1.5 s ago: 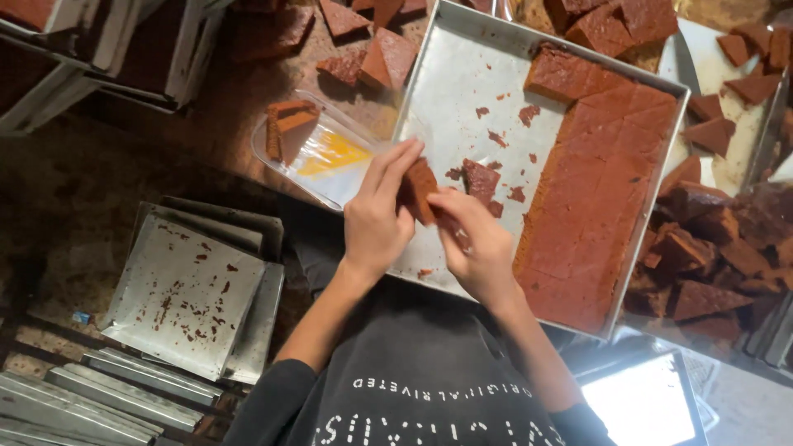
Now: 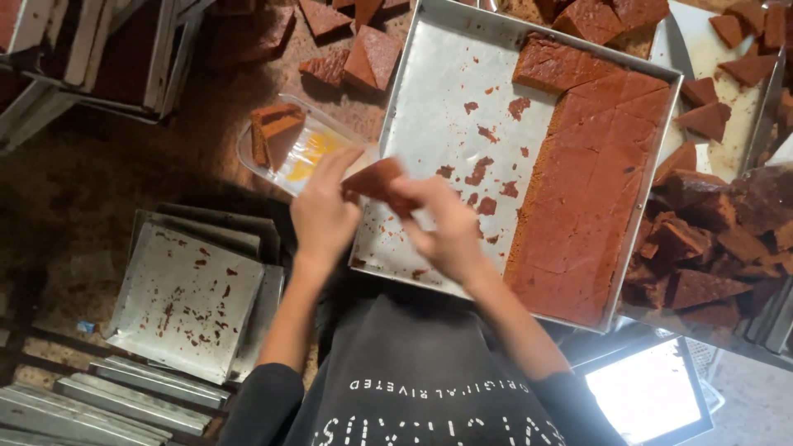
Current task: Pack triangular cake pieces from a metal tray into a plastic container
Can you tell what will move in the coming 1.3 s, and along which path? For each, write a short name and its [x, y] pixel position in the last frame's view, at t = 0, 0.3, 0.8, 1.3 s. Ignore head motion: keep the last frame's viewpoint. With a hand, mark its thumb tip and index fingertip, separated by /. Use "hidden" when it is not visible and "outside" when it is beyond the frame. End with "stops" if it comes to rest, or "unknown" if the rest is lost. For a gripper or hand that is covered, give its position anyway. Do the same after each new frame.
triangular brown cake piece: [378, 181] [400, 169] hidden hidden
left hand: [346, 194]/[363, 150] [367, 200]/[386, 137] [410, 196]/[421, 174] [345, 171]/[335, 181]
right hand: [404, 209]/[402, 181] [413, 200]/[406, 187] [580, 108]/[592, 87] [516, 72]/[540, 60]

